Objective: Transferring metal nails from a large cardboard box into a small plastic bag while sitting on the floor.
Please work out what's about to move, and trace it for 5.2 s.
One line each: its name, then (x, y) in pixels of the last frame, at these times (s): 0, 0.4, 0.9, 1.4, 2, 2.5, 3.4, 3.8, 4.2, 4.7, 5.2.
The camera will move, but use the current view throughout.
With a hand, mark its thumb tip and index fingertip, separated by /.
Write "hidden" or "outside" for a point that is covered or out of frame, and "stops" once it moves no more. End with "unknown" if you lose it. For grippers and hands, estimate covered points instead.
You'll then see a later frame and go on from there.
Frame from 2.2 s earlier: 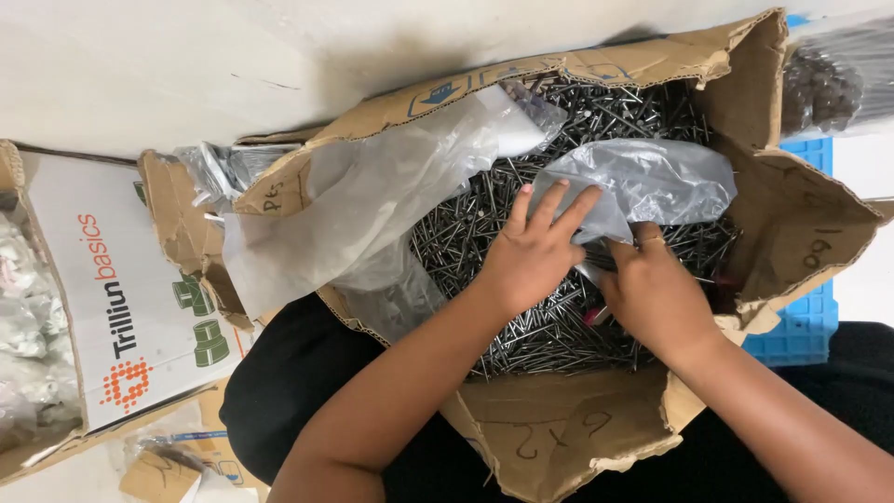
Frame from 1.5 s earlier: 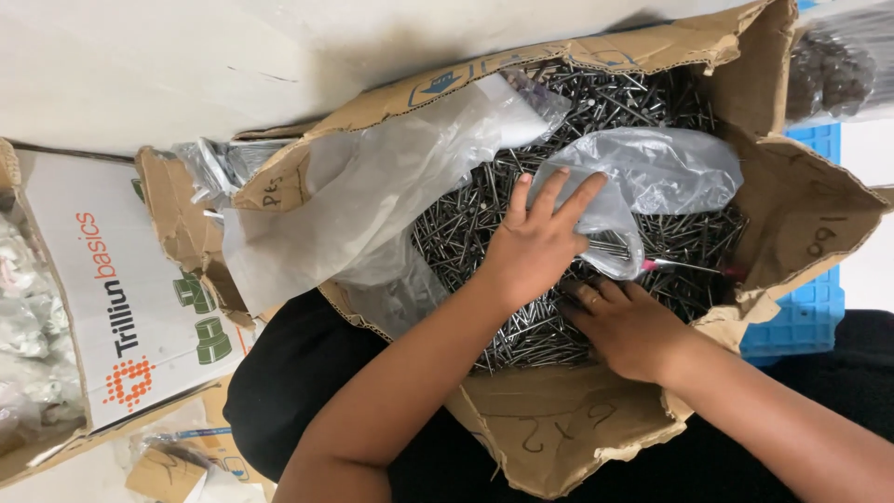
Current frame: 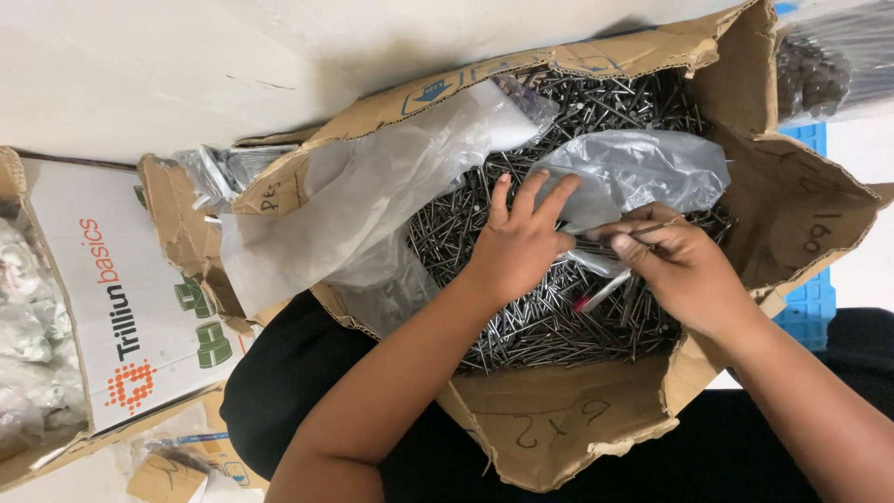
bunch of metal nails: (626, 233) (605, 241) hidden hidden hidden hidden hidden hidden hidden hidden hidden
left hand: (567, 235)/(560, 242) (560, 239)/(557, 247) (558, 259)/(558, 250) (566, 243)/(555, 252) (556, 245)/(554, 246) (555, 254)/(554, 251) (551, 257)/(554, 253) (555, 253)/(556, 254) (560, 254)/(556, 251) (559, 243)/(548, 247) (564, 249)/(554, 247)
right hand: (616, 243)/(595, 237) (609, 253)/(610, 237) (619, 257)/(596, 247) (619, 249)/(601, 243) (588, 319)/(579, 305) (588, 324)/(579, 307) (601, 259)/(600, 240) (607, 262)/(591, 247) (604, 253)/(593, 249) (594, 254)/(591, 246) (608, 303)/(606, 300)

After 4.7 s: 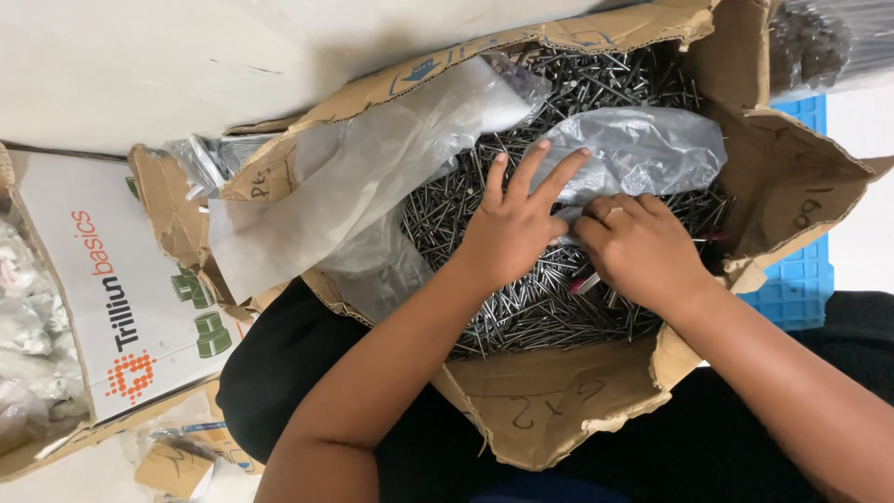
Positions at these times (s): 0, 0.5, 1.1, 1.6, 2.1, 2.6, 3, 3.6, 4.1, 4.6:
bunch of metal nails: hidden hidden hidden (632, 213) (597, 227) hidden hidden hidden hidden hidden
left hand: (552, 225)/(541, 229) (557, 231)/(547, 229) (553, 236)/(547, 230) (560, 228)/(561, 220) (564, 237)/(565, 230) (557, 237)/(559, 237) (559, 244)/(555, 239) (561, 232)/(552, 235) (559, 237)/(554, 235) (557, 242)/(553, 237)
right hand: (587, 234)/(584, 227) (602, 284)/(601, 282) (582, 300)/(589, 302) (613, 220)/(626, 207) (590, 233)/(597, 221) (602, 243)/(587, 223) (598, 245)/(590, 244) (602, 317)/(561, 286) (577, 314)/(555, 305) (596, 227)/(604, 199)

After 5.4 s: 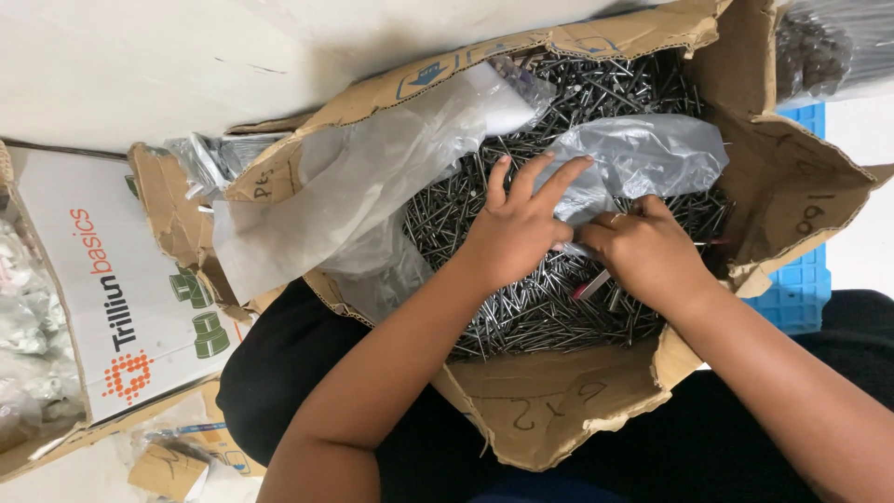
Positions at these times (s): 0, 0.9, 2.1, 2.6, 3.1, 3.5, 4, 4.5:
left hand: (556, 246)/(559, 239) (559, 240)/(556, 233) (556, 232)/(560, 235) (563, 238)/(565, 234) (559, 234)/(563, 240) (558, 234)/(555, 235) (555, 201)/(547, 226) (559, 203)/(548, 225)
right hand: (592, 249)/(589, 238) (593, 305)/(580, 297) (611, 253)/(588, 223) (605, 230)/(616, 215) (610, 231)/(610, 225) (605, 236)/(595, 223) (597, 241)/(592, 235) (577, 322)/(563, 303)

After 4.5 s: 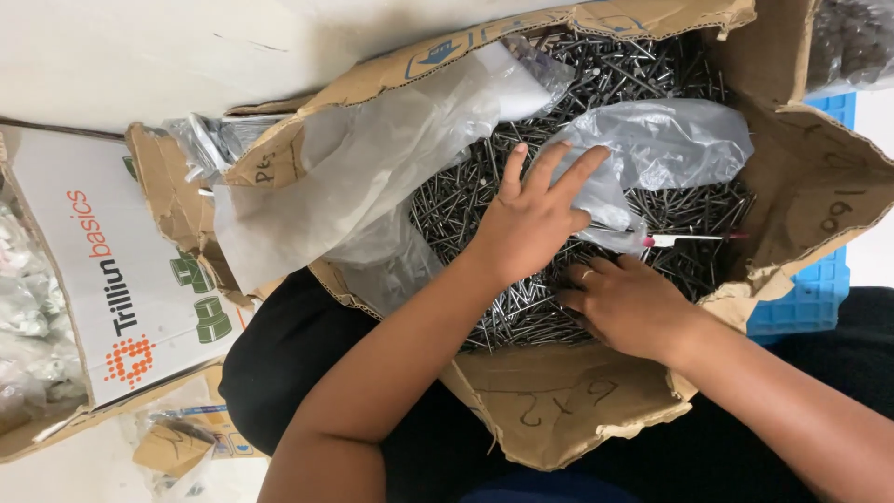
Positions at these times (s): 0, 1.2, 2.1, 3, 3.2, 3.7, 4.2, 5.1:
left hand: (572, 193)/(561, 216) (573, 214)/(559, 218) (573, 197)/(562, 215) (571, 192)/(566, 216) (576, 196)/(569, 218) (578, 187)/(561, 210) (582, 191)/(566, 216) (568, 217)/(570, 222)
right hand: (586, 317)/(572, 297) (608, 258)/(600, 249) (626, 224)/(617, 206) (618, 233)/(611, 230) (621, 226)/(615, 224) (598, 242)/(601, 232) (592, 275)/(586, 262) (687, 228)/(668, 208)

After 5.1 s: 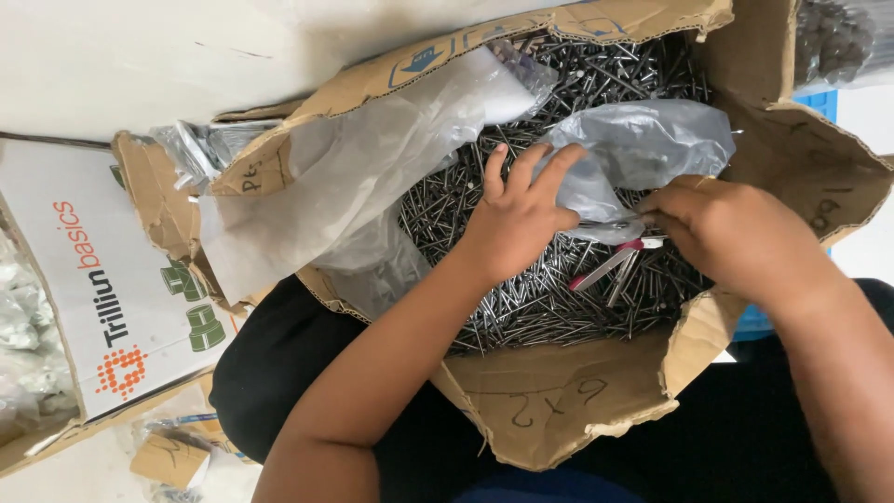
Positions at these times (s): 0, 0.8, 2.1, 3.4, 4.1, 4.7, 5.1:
left hand: (556, 218)/(558, 222) (561, 211)/(556, 227) (566, 227)/(563, 233) (566, 229)/(562, 236) (570, 222)/(567, 226) (576, 215)/(562, 227) (573, 214)/(562, 230)
right hand: (672, 226)/(653, 206) (616, 233)/(605, 229) (626, 226)/(619, 209) (640, 240)/(624, 226) (599, 315)/(589, 310) (576, 328)/(556, 306) (585, 320)/(573, 321)

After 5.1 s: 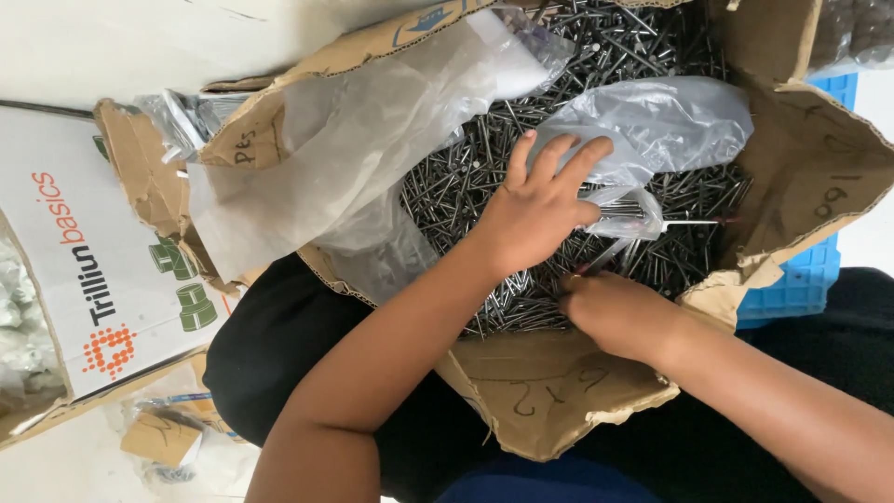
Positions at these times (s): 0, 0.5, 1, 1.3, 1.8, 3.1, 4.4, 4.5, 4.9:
bunch of metal nails: hidden (666, 220) (618, 207) (607, 212) hidden hidden hidden hidden hidden
right hand: (590, 311)/(577, 312) (720, 239)/(702, 208) (633, 220)/(628, 202) (641, 210)/(632, 202) (647, 215)/(635, 187) (583, 326)/(577, 291) (635, 213)/(628, 201) (634, 214)/(631, 208) (628, 205)/(631, 208)

